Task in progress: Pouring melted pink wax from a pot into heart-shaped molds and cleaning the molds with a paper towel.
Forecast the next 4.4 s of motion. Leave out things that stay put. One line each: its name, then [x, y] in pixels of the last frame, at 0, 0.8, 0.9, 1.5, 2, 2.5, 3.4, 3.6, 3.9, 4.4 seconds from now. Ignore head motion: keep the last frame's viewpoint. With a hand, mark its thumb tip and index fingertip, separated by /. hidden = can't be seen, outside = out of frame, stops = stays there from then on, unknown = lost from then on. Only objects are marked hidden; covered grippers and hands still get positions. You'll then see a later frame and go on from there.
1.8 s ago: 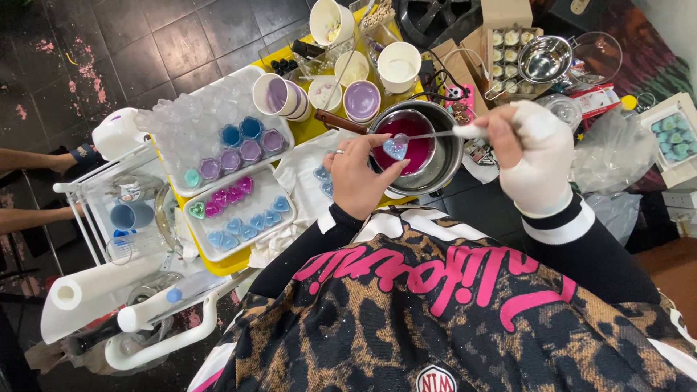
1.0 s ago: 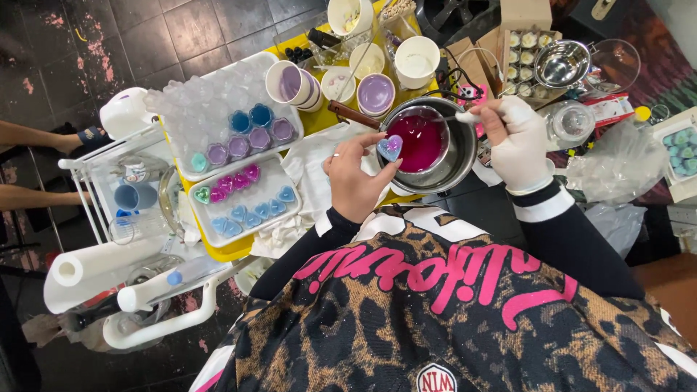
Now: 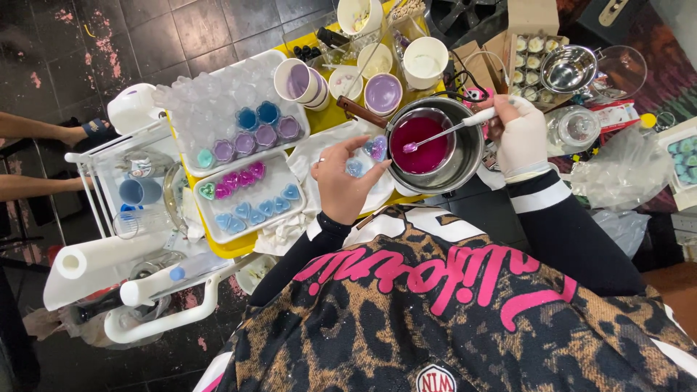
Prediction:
small heart-shaped mold: [376, 148] [411, 147] [413, 147] [412, 150] [401, 156] [394, 161] [411, 159] [422, 155] stops
long metal spoon with white handle: [457, 126] [488, 122] [487, 126] [473, 143] [474, 124] [453, 122] [490, 114] [500, 116] [497, 123] [480, 137]
left hand: [387, 167]/[367, 140] [418, 166]/[405, 138] [419, 166]/[407, 139] [417, 170]/[407, 141] [405, 173]/[396, 145] [400, 180]/[390, 149] [415, 178]/[405, 147] [424, 175]/[410, 138] stops
right hand: [498, 96]/[485, 106] [548, 94]/[534, 102] [546, 99]/[531, 107] [516, 139]/[506, 147] [515, 108]/[508, 113] [488, 97]/[476, 104] [543, 88]/[531, 97] [564, 85]/[549, 95] [558, 91]/[543, 102] [538, 115]/[521, 123]

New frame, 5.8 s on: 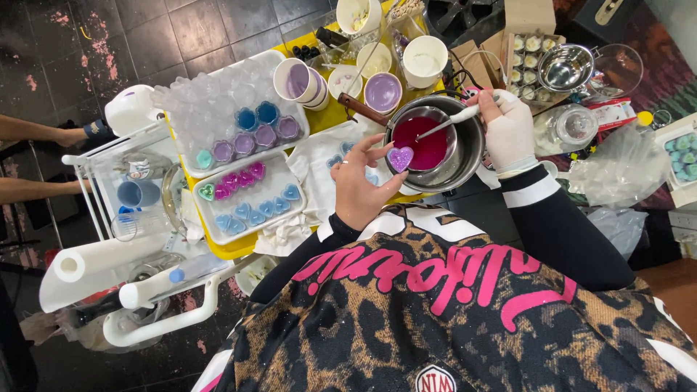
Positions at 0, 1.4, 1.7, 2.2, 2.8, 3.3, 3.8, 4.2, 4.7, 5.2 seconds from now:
long metal spoon with white handle: [450, 121] [467, 123] [454, 137] [478, 114] [452, 116] [448, 123] [473, 108] [472, 117] [465, 133] [481, 119]
left hand: [404, 179]/[380, 138] [409, 172]/[387, 135] [406, 172]/[385, 133] [403, 170]/[381, 133] [400, 174]/[379, 138] [400, 176]/[379, 139] [399, 176]/[376, 137] [410, 171]/[390, 131] [414, 173]/[394, 132] [406, 175]/[386, 136]
right hand: [484, 91]/[471, 101] [524, 94]/[507, 103] [506, 119]/[494, 125] [548, 96]/[530, 104] [486, 97]/[475, 102] [485, 91]/[472, 104] [522, 79]/[508, 90] [536, 83]/[518, 96] [523, 117]/[506, 124] [547, 103]/[531, 111]

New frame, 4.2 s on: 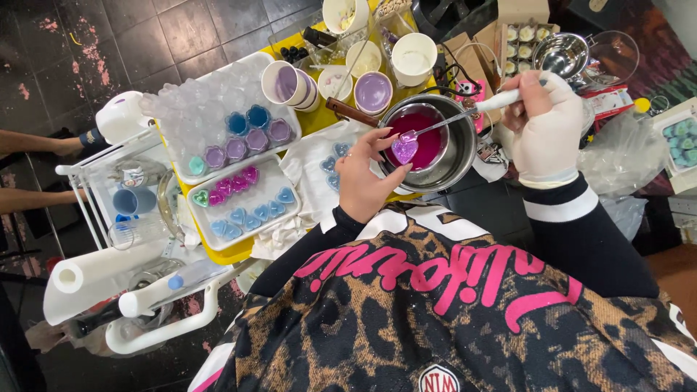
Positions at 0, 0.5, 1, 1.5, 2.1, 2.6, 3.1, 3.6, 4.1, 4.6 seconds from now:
small heart-shaped mold: [404, 149] [408, 150] [399, 153] [390, 158] [387, 154] [391, 151] [393, 152] [387, 152] [382, 160] [378, 158]
long metal spoon with white handle: [468, 112] [461, 129] [477, 114] [445, 114] [448, 113] [472, 108] [457, 124] [463, 109] [438, 111] [437, 115]
left hand: [408, 169]/[386, 129] [412, 170]/[390, 130] [404, 173]/[382, 135] [396, 178]/[380, 148] [395, 175]/[377, 148] [399, 171]/[383, 143] [401, 172]/[384, 141] [395, 172]/[377, 142] [390, 180]/[373, 152] [386, 178]/[369, 150]
right hand: [531, 76]/[514, 89] [519, 111]/[502, 118] [542, 96]/[527, 103] [478, 89]/[466, 96] [486, 79]/[474, 93] [534, 67]/[516, 82] [514, 92]/[497, 102] [524, 82]/[508, 96] [470, 83]/[460, 93] [475, 80]/[462, 92]

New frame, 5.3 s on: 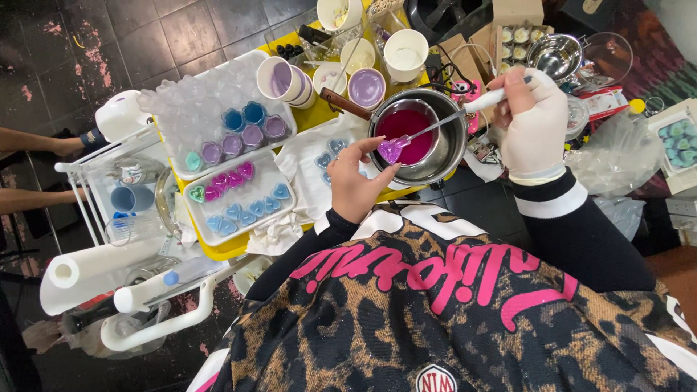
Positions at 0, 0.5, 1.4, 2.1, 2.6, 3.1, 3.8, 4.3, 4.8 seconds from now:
long metal spoon with white handle: [458, 113] [444, 131] [438, 110] [455, 105] [468, 110] [455, 125] [469, 104] [465, 103] [461, 102]
right hand: [516, 73]/[498, 87] [487, 110]/[481, 125] [473, 78]/[461, 87] [500, 70]/[486, 84] [533, 69]/[514, 83] [506, 101]/[492, 110] [517, 80]/[501, 90] [514, 77]/[498, 87] [506, 77]/[491, 87]

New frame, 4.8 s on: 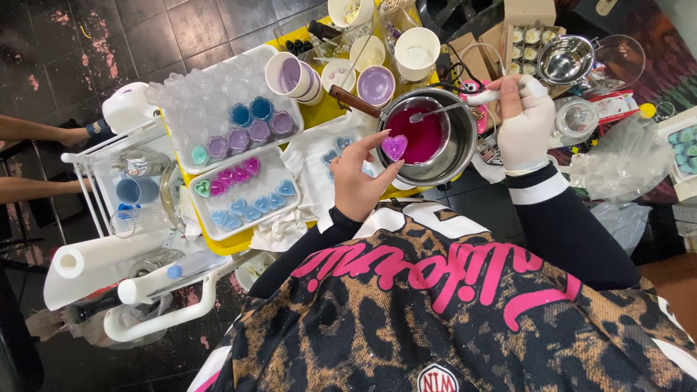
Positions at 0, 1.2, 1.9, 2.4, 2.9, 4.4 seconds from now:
long metal spoon with white handle: [464, 102] [465, 104] [464, 118] [460, 125] [462, 111] [470, 114]
left hand: [399, 168]/[385, 133] [396, 168]/[379, 135] [403, 169]/[386, 136] [403, 168]/[385, 135] [398, 171]/[374, 130] [396, 171]/[368, 127]
right hand: [510, 77]/[494, 87] [514, 72]/[501, 84] [524, 81]/[506, 94] [511, 104]/[495, 114] [507, 87]/[494, 96] [534, 79]/[516, 92]

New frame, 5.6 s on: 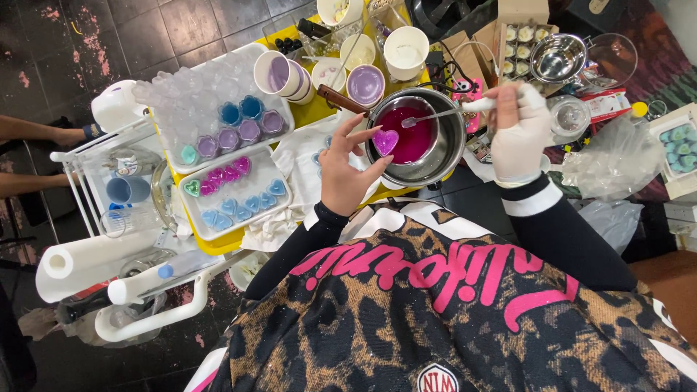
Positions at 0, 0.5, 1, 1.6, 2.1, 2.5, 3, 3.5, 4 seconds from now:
long metal spoon with white handle: [457, 109] [440, 113] [446, 112] [458, 108] [469, 107] [462, 114] [460, 115] [451, 110] [444, 117]
right hand: [507, 86]/[492, 96] [474, 83]/[461, 95] [488, 79]/[475, 92] [507, 74]/[492, 88] [518, 75]/[502, 87] [509, 82]/[494, 96] [508, 85]/[491, 96] [491, 83]/[478, 93] [479, 89]/[466, 100]

